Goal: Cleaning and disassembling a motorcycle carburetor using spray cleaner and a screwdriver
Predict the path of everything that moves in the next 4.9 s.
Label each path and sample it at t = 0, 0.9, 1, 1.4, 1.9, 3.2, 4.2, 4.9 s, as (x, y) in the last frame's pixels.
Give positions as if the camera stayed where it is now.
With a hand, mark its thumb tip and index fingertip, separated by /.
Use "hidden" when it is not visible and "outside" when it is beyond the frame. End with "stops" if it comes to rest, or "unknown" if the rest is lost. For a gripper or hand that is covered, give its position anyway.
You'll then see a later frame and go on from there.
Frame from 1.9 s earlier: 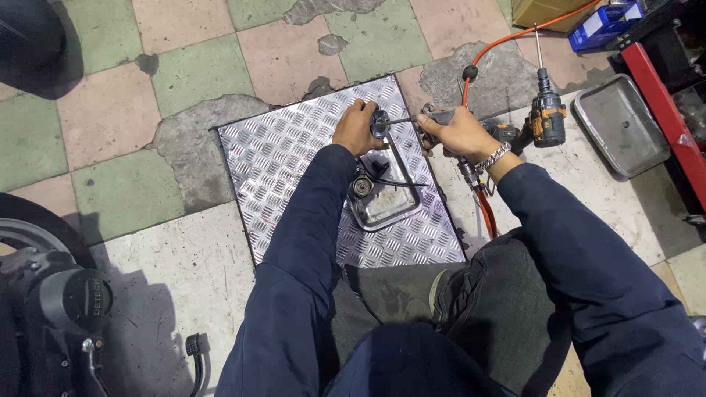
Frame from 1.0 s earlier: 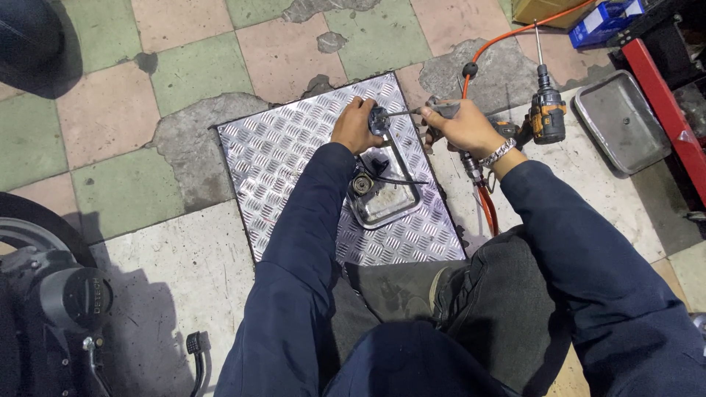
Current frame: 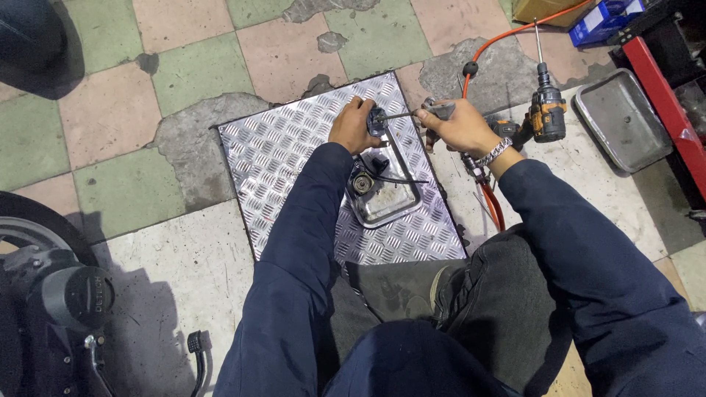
grey metal carburetor body: (375, 120) (375, 121) (377, 121) (379, 121) (377, 119) (341, 102) (342, 93) (346, 102)
air blow gun with orange hose: (439, 111) (444, 109) (444, 109) (446, 107) (441, 111) (399, 130) (411, 115) (426, 102)
left hand: (377, 143)/(373, 106) (377, 143)/(374, 106) (378, 144)/(376, 105) (380, 145)/(378, 105) (379, 142)/(375, 103) (331, 91)/(336, 109) (344, 103)/(327, 90) (339, 126)/(333, 82)
right hand: (422, 105)/(425, 117) (427, 107)/(429, 121) (430, 105)/(432, 118) (431, 105)/(432, 119) (428, 107)/(431, 120) (381, 130)/(393, 134) (394, 110)/(402, 122) (408, 101)/(416, 115)

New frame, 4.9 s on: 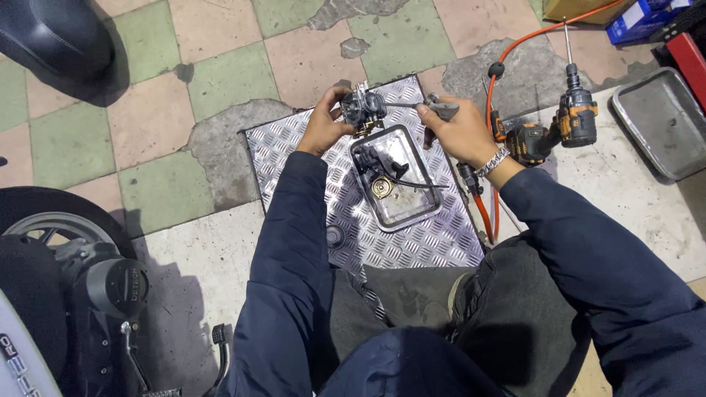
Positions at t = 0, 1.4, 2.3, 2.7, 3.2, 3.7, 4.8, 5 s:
grey metal carburetor body: (363, 109) (366, 116) (365, 110) (376, 109) (375, 110) (403, 99) (349, 79) (350, 79)
air blow gun with orange hose: (441, 109) (441, 107) (453, 117) (475, 111) (481, 104) (448, 91) (422, 126) (420, 126)
left hand: (356, 133)/(351, 90) (354, 140)/(355, 95) (350, 137)/(354, 88) (361, 132)/(368, 87) (363, 135)/(364, 89) (387, 128)/(383, 73) (344, 86)/(331, 85) (355, 87)/(334, 78)
right hand: (423, 108)/(431, 123) (417, 106)/(422, 123) (429, 118)/(433, 130) (446, 108)/(452, 125) (464, 103)/(458, 111) (418, 101)/(429, 87) (404, 123)/(416, 129) (396, 123)/(411, 131)

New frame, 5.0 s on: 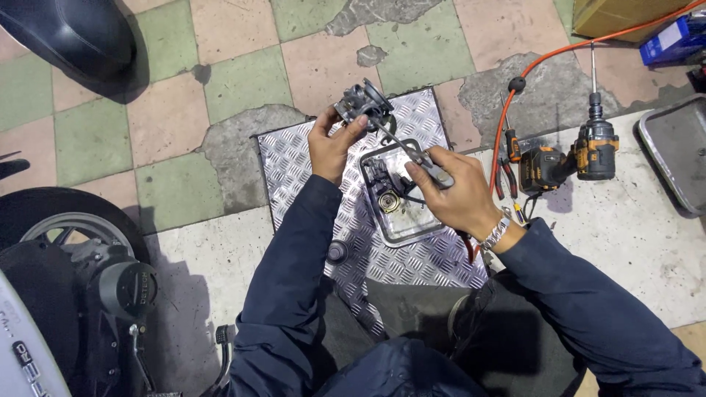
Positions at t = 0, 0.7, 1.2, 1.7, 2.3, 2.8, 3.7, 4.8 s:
grey metal carburetor body: (364, 106) (363, 112) (370, 120) (372, 122) (372, 123) (345, 105) (368, 115) (381, 150)
air blow gun with orange hose: (431, 170) (445, 172) (447, 166) (450, 171) (454, 168) (452, 169) (450, 165) (482, 179)
left hand: (369, 117)/(349, 103) (364, 132)/(343, 103) (369, 144)/(350, 103) (370, 144)/(352, 103) (368, 148)/(351, 105) (344, 129)/(346, 98) (361, 141)/(362, 108) (384, 175)/(370, 137)
right hand: (407, 165)/(422, 173) (420, 170)/(432, 184) (424, 161)/(433, 177) (423, 163)/(435, 180) (428, 159)/(437, 179) (433, 164)/(442, 176) (424, 153)/(436, 172) (469, 179)/(478, 181)

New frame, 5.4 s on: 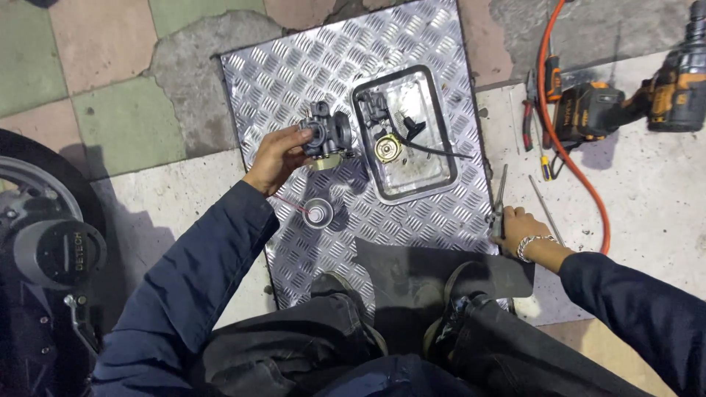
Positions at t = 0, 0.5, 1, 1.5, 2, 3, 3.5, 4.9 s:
grey metal carburetor body: (327, 135) (358, 174) (371, 176) (411, 161) (472, 143) (477, 155) (474, 164) (496, 193)
air blow gun with orange hose: (496, 221) (487, 222) (487, 222) (489, 234) (555, 243) (575, 231) (568, 234) (496, 259)
left hand: (310, 132)/(310, 133) (333, 160)/(336, 166) (348, 163)/(348, 169) (400, 144)/(405, 144) (463, 133)/(459, 129) (472, 151)/(462, 141) (459, 149)/(451, 145) (479, 172)/(498, 164)
right hand: (492, 242)/(509, 218) (452, 306)/(457, 302) (474, 282)/(477, 236) (504, 265)/(508, 233) (526, 258)/(543, 226) (547, 232)/(543, 229) (530, 238)/(533, 232) (494, 285)/(496, 247)

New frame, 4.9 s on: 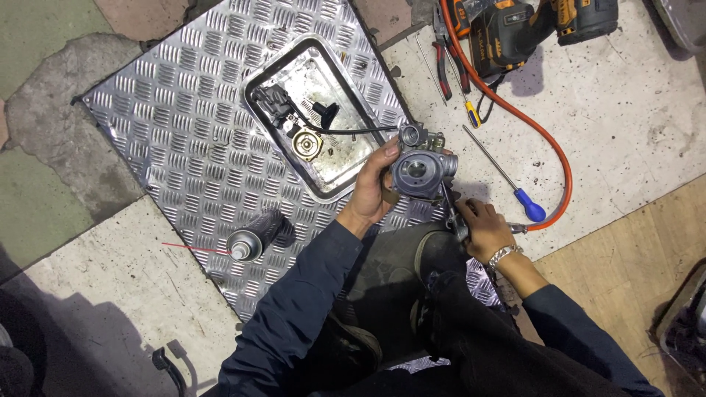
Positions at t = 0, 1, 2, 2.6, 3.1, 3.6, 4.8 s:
grey metal carburetor body: (420, 169) (412, 192) (415, 205) (407, 205) stops
air blow gun with orange hose: (457, 221) (455, 217) (455, 217) (455, 217) (455, 217) hidden (493, 213)
black diaphragm slide with needle: (325, 112) (325, 112) (341, 116) (396, 153) (391, 165) (392, 175) (372, 127)
left hand: (398, 148)/(418, 130) (386, 184)/(382, 178) (331, 121)/(321, 119) (378, 161)/(370, 134) (381, 182)/(376, 144) (378, 190)/(383, 153) (376, 147)/(354, 123)
right hand: (465, 243)/(457, 204) (413, 214)/(420, 172) (425, 218)/(427, 190) (393, 177)/(390, 150) (393, 178)/(395, 159) (392, 186)/(393, 159) (486, 228)/(492, 195)

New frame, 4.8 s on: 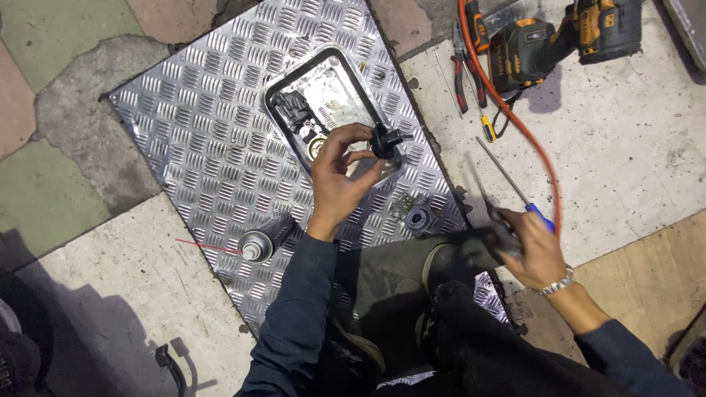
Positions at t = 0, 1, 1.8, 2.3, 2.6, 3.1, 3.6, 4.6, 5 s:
air blow gun with orange hose: (501, 230) (500, 210) (484, 229) (481, 226) (479, 227) (475, 230) (474, 231) (482, 234) (487, 227)
black diaphragm slide with needle: (385, 140) (412, 135) (405, 140) (404, 136) (404, 134) (401, 131) (399, 134) (394, 137) (397, 140)
left hand: (387, 160)/(368, 135) (407, 154)/(401, 130) (403, 160)/(402, 133) (403, 158)/(395, 131) (407, 152)/(391, 130) (399, 140)/(385, 131) (383, 135)/(389, 140) (379, 143)/(384, 140) (385, 148)/(382, 139)
right hand: (494, 245)/(501, 213) (483, 212)/(488, 198) (469, 229)/(472, 211) (467, 227)/(470, 209) (465, 226)/(466, 209) (460, 229)/(465, 211) (459, 230)/(464, 211) (464, 231)/(467, 214) (468, 224)/(471, 205)

